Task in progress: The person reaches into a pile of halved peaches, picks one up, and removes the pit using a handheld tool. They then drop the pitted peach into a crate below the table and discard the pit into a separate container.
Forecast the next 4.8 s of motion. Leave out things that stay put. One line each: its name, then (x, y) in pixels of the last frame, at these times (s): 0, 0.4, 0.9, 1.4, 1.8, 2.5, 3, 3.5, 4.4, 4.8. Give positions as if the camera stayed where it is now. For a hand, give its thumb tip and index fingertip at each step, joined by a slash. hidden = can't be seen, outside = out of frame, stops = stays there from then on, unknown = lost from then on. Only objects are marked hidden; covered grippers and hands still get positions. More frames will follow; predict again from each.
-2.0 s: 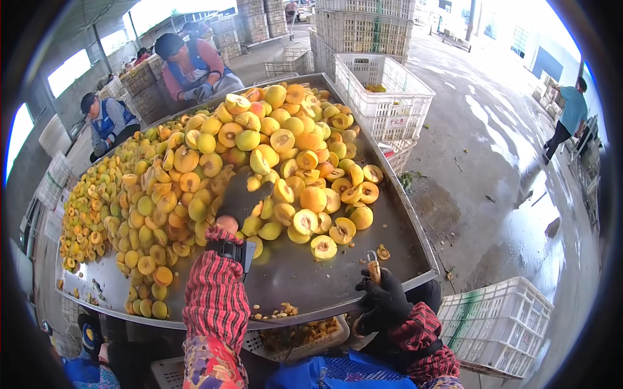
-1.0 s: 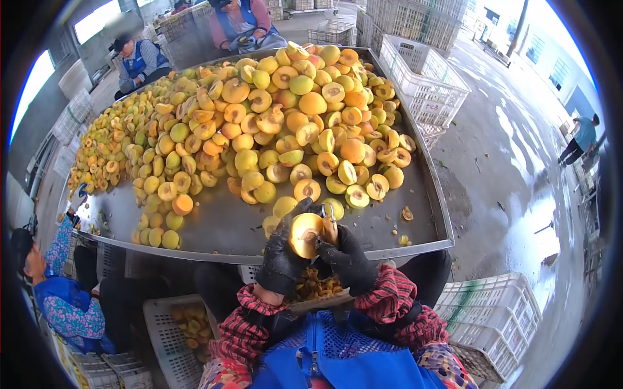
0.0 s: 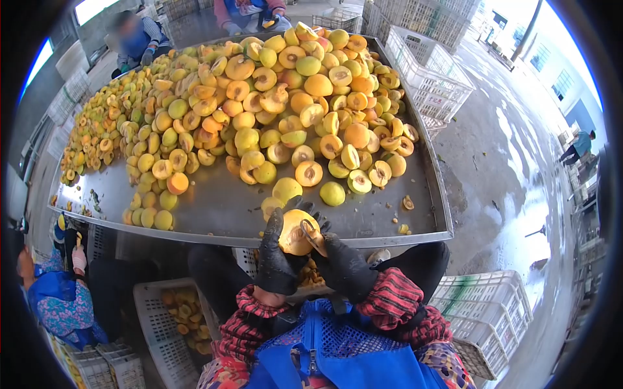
wooden-handled pitting tool: (314, 238) (309, 241) (301, 244) (295, 246) (290, 246) (289, 252) (283, 250) (311, 255) (330, 277) (323, 263)
yellow peach half: (297, 232) (295, 235) (291, 234) (286, 233) (282, 235) (283, 239) (282, 232) (274, 241) hidden hidden
small yellow-green peach half: (272, 207) (272, 207) (272, 207) (272, 207) (272, 207) (272, 207) (272, 207) (272, 207) (282, 210) (279, 239)
left hand: (274, 212)/(299, 200) (281, 217)/(297, 205) (274, 212)/(295, 205) (275, 211)/(293, 207) (281, 216)/(291, 211) (291, 235)/(295, 222) (280, 226)/(285, 212) (253, 223)/(270, 212) (286, 208)/(273, 197) (268, 226)/(289, 215)
right hand: (318, 258)/(317, 243) (316, 261)/(316, 251) (300, 263)/(299, 251) (292, 265)/(290, 255) (289, 263)/(291, 258) (290, 273)/(291, 266) (280, 266)/(281, 269) (314, 277)/(304, 277) (332, 283)/(331, 287) (322, 286)/(320, 276)

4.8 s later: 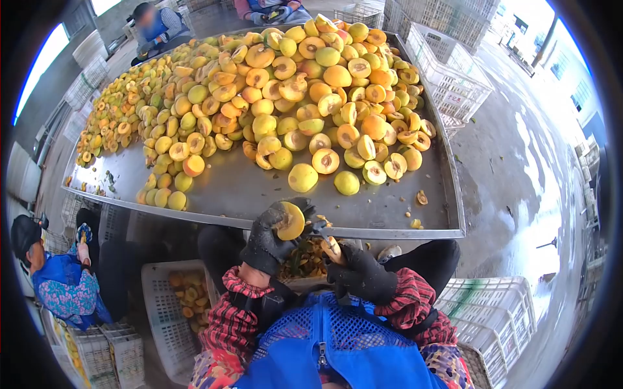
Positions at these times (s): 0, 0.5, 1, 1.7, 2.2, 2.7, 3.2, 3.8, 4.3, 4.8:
wooden-handled pitting tool: (332, 249) (315, 247) (309, 249) (303, 246) (296, 246) (290, 240) (288, 245) (280, 249) (301, 251) (325, 258)
small yellow-green peach half: (289, 221) (297, 237) (299, 240) (297, 235) (290, 234) (279, 228) (280, 228) (273, 231) (293, 228) (180, 260)
left hand: (279, 207)/(301, 199) (270, 212)/(307, 209) (300, 226)/(308, 224) (286, 219)/(294, 217) (279, 218)/(292, 215) (272, 217)/(280, 211) (274, 217)/(279, 213) (266, 214)/(279, 211) (283, 212)/(303, 208) (156, 246)/(172, 232)
right hand: (329, 272)/(327, 261) (316, 268)/(319, 255) (314, 270)/(308, 249) (308, 265)/(307, 249) (299, 267)/(299, 251) (296, 263)/(280, 234) (288, 260)/(287, 246) (280, 272)/(278, 263) (302, 273)/(293, 263) (320, 274)/(322, 265)

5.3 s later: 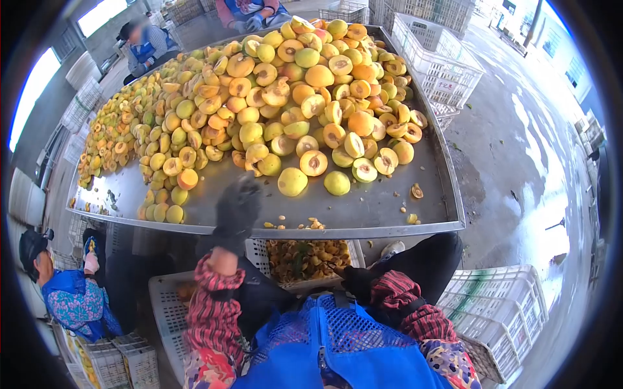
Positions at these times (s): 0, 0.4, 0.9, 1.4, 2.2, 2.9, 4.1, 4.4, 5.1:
wooden-handled pitting tool: (339, 266) (353, 270) (331, 256) (315, 256) (317, 253) (307, 247) (289, 257) stops
large yellow peach half: (292, 182) (288, 185) (280, 225) (292, 239) (290, 237) (293, 237) (288, 239) stops
left hand: (259, 195)/(251, 178) (279, 172)/(295, 167) (256, 214)/(288, 198) (263, 222)/(294, 206) (264, 220)/(292, 207) (265, 227)/(285, 209) (276, 227)/(290, 219) (287, 231)/(293, 220) (287, 234)/(286, 223)
right hand: (340, 282)/(342, 272) (352, 282)/(350, 277) (331, 284)/(328, 275) (310, 282)/(316, 273) (314, 275)/(318, 260) (303, 267)/(308, 259) (284, 280)/(285, 270) (285, 277)/(289, 268) (280, 275)/(285, 265)

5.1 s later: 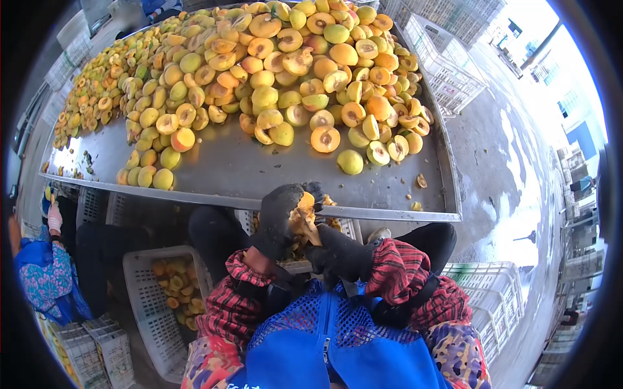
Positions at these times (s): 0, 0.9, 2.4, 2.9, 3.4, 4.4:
wooden-handled pitting tool: (311, 232) (309, 232) (331, 226) (332, 246) (359, 240) (321, 239)
large yellow peach half: (303, 211) (305, 211) (257, 222) hidden hidden hidden
left hand: (311, 208)/(309, 195) (301, 193)/(308, 192) (236, 207)/(257, 188) (154, 255)/(142, 247) (338, 134)/(319, 126) (307, 232)/(308, 224)
right hand: (306, 253)/(307, 242) (306, 253)/(304, 246) (319, 250)/(323, 233) (327, 251)/(331, 247) (359, 248)/(355, 253) (323, 250)/(317, 259)

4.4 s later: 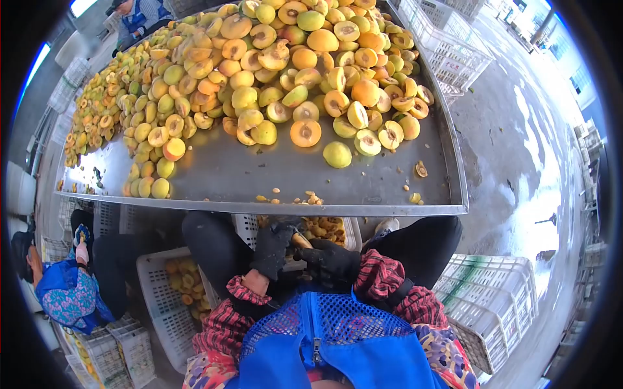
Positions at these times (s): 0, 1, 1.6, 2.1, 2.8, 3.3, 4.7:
wooden-handled pitting tool: (302, 240) (372, 232) (308, 241) (297, 238) (290, 238) (285, 240) (277, 252)
orange peach half: (306, 133) (293, 156) (274, 228) (281, 231) (275, 229) stops
left hand: (292, 232)/(294, 223) (289, 150)/(302, 141) (249, 208)/(278, 192) (254, 211)/(278, 197) (259, 213)/(275, 200) (270, 221)/(274, 210) (271, 231)/(267, 217)
right hand: (302, 253)/(300, 261) (369, 253)/(363, 245) (305, 265)/(309, 255) (300, 262)/(304, 246) (286, 255)/(288, 244) (281, 253)/(284, 251) (274, 264)/(275, 263)

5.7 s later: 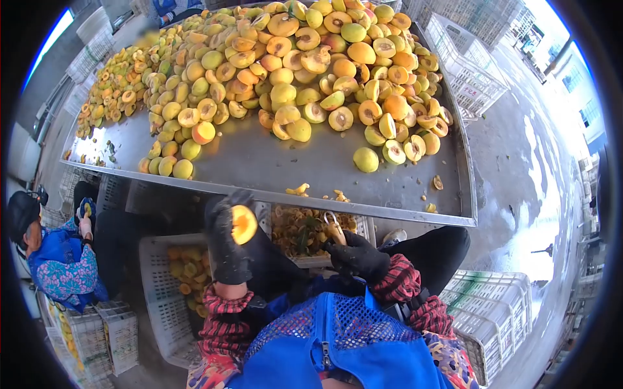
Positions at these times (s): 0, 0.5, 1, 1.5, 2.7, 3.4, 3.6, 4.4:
wooden-handled pitting tool: (335, 230) (350, 243) (364, 241) (358, 224) (365, 201) (351, 209) (357, 218) (328, 223)
yellow-orange peach half: hidden hidden (274, 124) (321, 188) (333, 224) (322, 210) (319, 208) (319, 213)
left hand: (223, 212)/(237, 194) (231, 150)/(224, 132) (265, 109)/(280, 109) (303, 175)/(328, 168) (331, 188)/(345, 195) (302, 181)/(334, 178) (295, 177)/(329, 175) (298, 189)/(325, 189)
right hand: (329, 248)/(328, 250) (340, 260)/(343, 253) (354, 256)/(355, 249) (354, 249)/(352, 242) (351, 216)/(349, 200) (340, 228)/(334, 214) (347, 240)/(347, 221) (325, 243)/(324, 228)

